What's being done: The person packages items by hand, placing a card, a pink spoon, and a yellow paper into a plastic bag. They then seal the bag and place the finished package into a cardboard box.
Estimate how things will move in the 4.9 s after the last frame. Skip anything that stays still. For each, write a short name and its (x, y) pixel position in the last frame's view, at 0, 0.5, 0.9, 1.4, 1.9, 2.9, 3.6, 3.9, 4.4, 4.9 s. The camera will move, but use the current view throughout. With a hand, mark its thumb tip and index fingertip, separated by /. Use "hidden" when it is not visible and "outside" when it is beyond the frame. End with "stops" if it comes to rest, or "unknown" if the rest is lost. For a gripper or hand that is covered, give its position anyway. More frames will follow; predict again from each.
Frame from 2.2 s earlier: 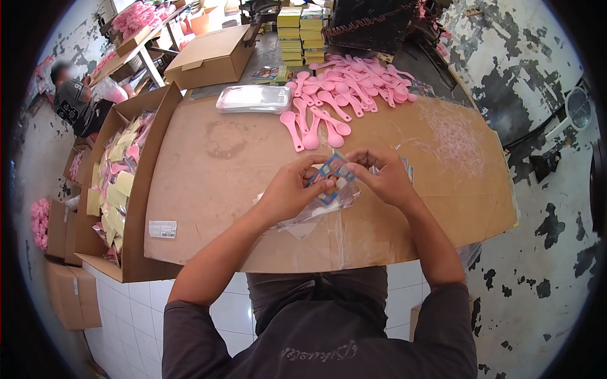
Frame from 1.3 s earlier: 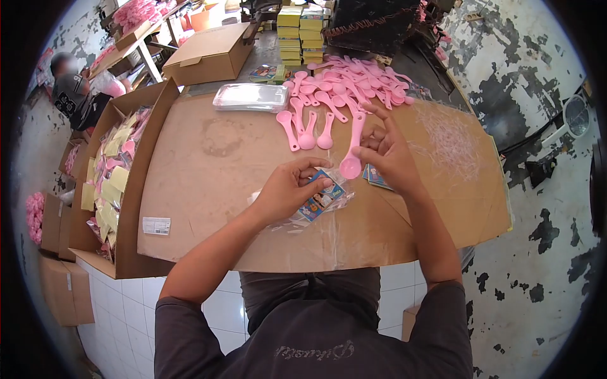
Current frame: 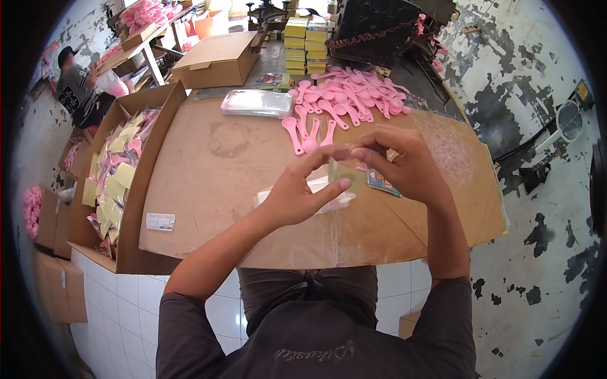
clear plastic bag: (343, 176) (336, 198) (336, 199) (322, 189) (326, 189) (342, 191) (340, 190) (333, 190) (115, 155) hidden
blue picture card with yellow back: (344, 178) (338, 203) (336, 204) (322, 193) (325, 191) (342, 192) (339, 190) (333, 190) (115, 155) hidden
pink plastic spoon: (323, 213) (326, 225) (323, 221) (321, 216) (330, 215) (345, 214) (342, 214) (340, 214) hidden hidden
left hand: (346, 184)/(348, 150) (339, 177)/(340, 167) (341, 184)/(343, 163) (330, 165)/(330, 155) (324, 163)/(328, 155) (319, 177)/(326, 170) (322, 174)/(322, 164) (327, 187)/(326, 177) (211, 161)/(214, 146) (319, 177)/(312, 170)
right hand: (359, 155)/(359, 151) (352, 164)/(355, 154) (353, 153)/(354, 140) (463, 150)/(469, 135) (337, 179)/(330, 164) (355, 174)/(348, 169) (351, 187)/(341, 163) (346, 193)/(337, 168) (389, 174)/(390, 161) (394, 164)/(395, 157)

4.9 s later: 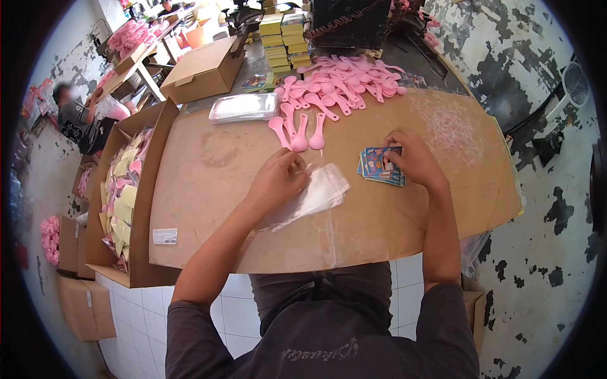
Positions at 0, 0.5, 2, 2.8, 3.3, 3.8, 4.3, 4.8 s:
clear plastic bag: (308, 194) (304, 199) (299, 198) (300, 198) (304, 195) (327, 184) (314, 192) (301, 195)
blue picture card with yellow back: (382, 162) (351, 155) (304, 188) (304, 191) (308, 189) (328, 188) (315, 194) (303, 200)
pink plastic spoon: (318, 133) (318, 133) (318, 133) (334, 143) (305, 196) (310, 205) (317, 217) (300, 223)
left hand: (308, 176)/(301, 169) (319, 176)/(314, 156) (314, 173)/(308, 148) (313, 180)/(311, 156) (309, 171)/(311, 155) (303, 169)/(306, 145) (316, 174)/(321, 161) (306, 165)/(312, 149)
right hand: (390, 152)/(389, 144) (358, 150)/(355, 142) (328, 176)/(323, 173) (336, 129)/(335, 105) (326, 164)/(321, 146) (334, 162)/(332, 158) (316, 162)/(317, 152) (320, 153)/(317, 143)

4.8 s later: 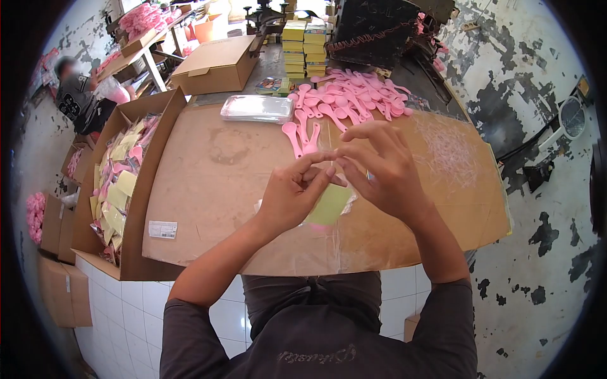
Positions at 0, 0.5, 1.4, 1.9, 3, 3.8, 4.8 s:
clear plastic bag: (328, 200) (324, 200) (330, 196) (337, 197) (310, 189) hidden hidden
blue picture card with yellow back: (328, 205) (324, 205) (330, 197) (337, 197) (309, 188) hidden hidden
pink plastic spoon: (321, 227) (320, 226) (334, 219) (342, 218) (326, 214) hidden hidden
clear plastic bag: hidden hidden hidden hidden hidden (318, 198) (309, 206)
blue picture card with yellow back: (391, 176) (391, 176) (391, 176) (391, 176) (391, 176) (399, 178) (379, 172)
left hand: (330, 173)/(335, 158) (326, 179)/(329, 162) (323, 170)/(327, 165) (318, 181)/(325, 174) (299, 187)/(298, 183) (322, 192)/(316, 182) (322, 174)/(322, 163)
right hand: (348, 163)/(349, 154) (379, 153)/(381, 153) (344, 183)/(338, 173) (356, 178)/(349, 174) (365, 180)/(362, 168) (397, 174)/(399, 165) (375, 168)/(372, 164)

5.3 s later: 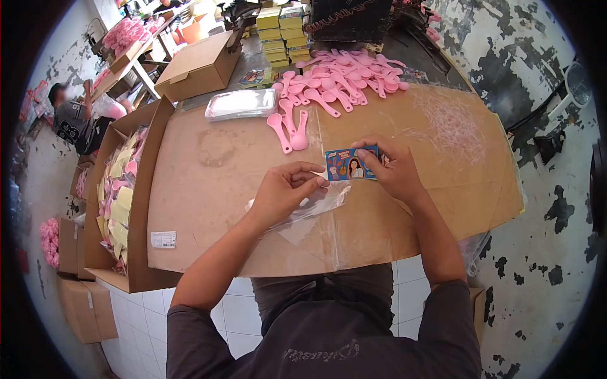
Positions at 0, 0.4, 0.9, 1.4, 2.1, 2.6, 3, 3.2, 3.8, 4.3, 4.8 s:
clear plastic bag: (303, 202) (305, 203) (306, 214) (312, 200) (299, 199) (299, 200) (303, 204) (302, 203) (311, 204) (317, 206) (312, 215)
blue picture card with yellow back: (351, 163) (342, 180) (350, 188) (323, 183) (274, 208) (269, 209) (279, 215) (274, 214) (223, 244) (242, 275) (256, 272)
pink plastic spoon: (301, 132) (301, 132) (301, 132) (301, 132) (301, 132) (325, 134) (318, 155) (310, 170) (311, 215) hidden hidden
left hand: (321, 180)/(322, 172) (324, 185)/(324, 168) (325, 188)/(326, 164) (321, 175)/(320, 155) (307, 176)/(307, 154) (308, 181)/(308, 160) (312, 180)/(313, 165) (309, 175)/(315, 165) (302, 180)/(312, 154) (315, 179)/(320, 149) (316, 187)/(313, 158)
right hand: (361, 154)/(357, 147) (351, 170)/(346, 164) (353, 175)/(348, 169) (344, 170)/(340, 155) (314, 133)/(312, 130) (324, 125)/(321, 106) (323, 144)/(323, 118) (321, 151)/(319, 127) (329, 174)/(328, 167) (327, 155)/(327, 146) (318, 172)/(314, 162)

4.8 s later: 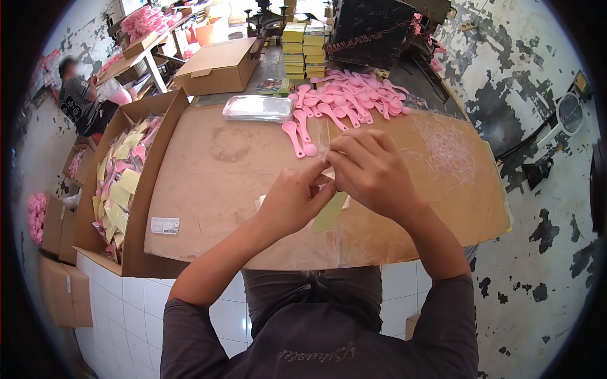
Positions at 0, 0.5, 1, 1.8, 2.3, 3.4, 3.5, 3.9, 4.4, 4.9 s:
clear plastic bag: (328, 208) (317, 188) (323, 191) (329, 189) (333, 192) (328, 183) (327, 181) (326, 179) (327, 180) (327, 173)
blue picture card with yellow back: (328, 212) (317, 191) (323, 195) (329, 189) (333, 192) (328, 182) (327, 179) (326, 178) (327, 178) (327, 171)
left hand: (333, 185)/(331, 160) (312, 158)/(320, 152) (312, 163)/(312, 144) (314, 166)/(319, 163) (309, 171)/(318, 166) (309, 168)/(313, 157) (307, 166)/(310, 155) (307, 166)/(310, 155) (307, 166)/(311, 154) (316, 175)/(316, 159)
right hand: (338, 170)/(338, 160) (440, 135)/(435, 133) (368, 170)/(367, 153) (340, 170)/(336, 165) (348, 170)/(342, 169) (345, 185)/(340, 157) (347, 180)/(347, 159) (340, 182)/(341, 180) (337, 180)/(343, 181) (342, 167)/(345, 155)

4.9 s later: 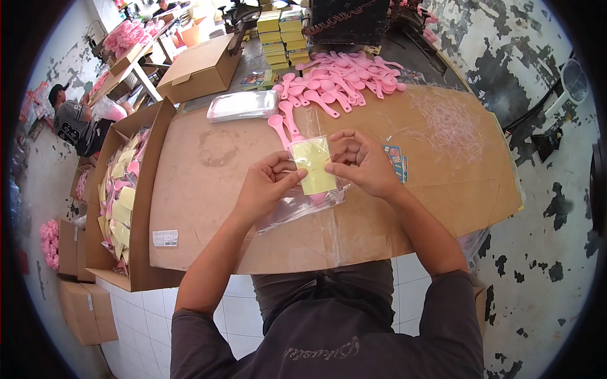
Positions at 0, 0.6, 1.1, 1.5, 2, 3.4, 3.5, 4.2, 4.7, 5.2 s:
clear plastic bag: (314, 169) (146, 141) hidden hidden hidden hidden hidden hidden hidden hidden
blue picture card with yellow back: (314, 166) (142, 139) hidden hidden hidden hidden hidden hidden hidden hidden
pink plastic spoon: (318, 197) (159, 147) hidden hidden hidden hidden hidden hidden hidden hidden
clear plastic bag: hidden (299, 195) (312, 190) (302, 196) (293, 195) (299, 195) (300, 194) (305, 183) (303, 187) (310, 202)
blue picture card with yellow back: (395, 161) (395, 161) (376, 165) (366, 153) (319, 194) (284, 171) (276, 185) (266, 186) (287, 182) (295, 196)
pink plastic spoon: (288, 117) (288, 117) (288, 117) (288, 117) (288, 117) (288, 117) (288, 117) (300, 108) (340, 146) (308, 194)
pink plastic spoon: (298, 140) (298, 140) (298, 140) (298, 140) (298, 140) (298, 140) (298, 140) (293, 123) (324, 157) (324, 157)
left hand: (302, 171)/(302, 154) (136, 168)/(142, 154) (311, 180)/(306, 169) (304, 170)/(302, 160) (288, 155)/(295, 149) (306, 166)/(309, 159) (303, 165)/(305, 158) (299, 160)/(298, 145) (305, 164)/(308, 157) (317, 178)/(322, 176)
right hand: (329, 161)/(331, 146) (464, 122)/(465, 114) (384, 157)/(388, 147) (390, 145)/(394, 141) (343, 185)/(337, 179) (329, 159)/(322, 150) (321, 164)/(315, 160) (310, 116)/(304, 107) (353, 146)/(343, 142) (322, 178)/(294, 156)

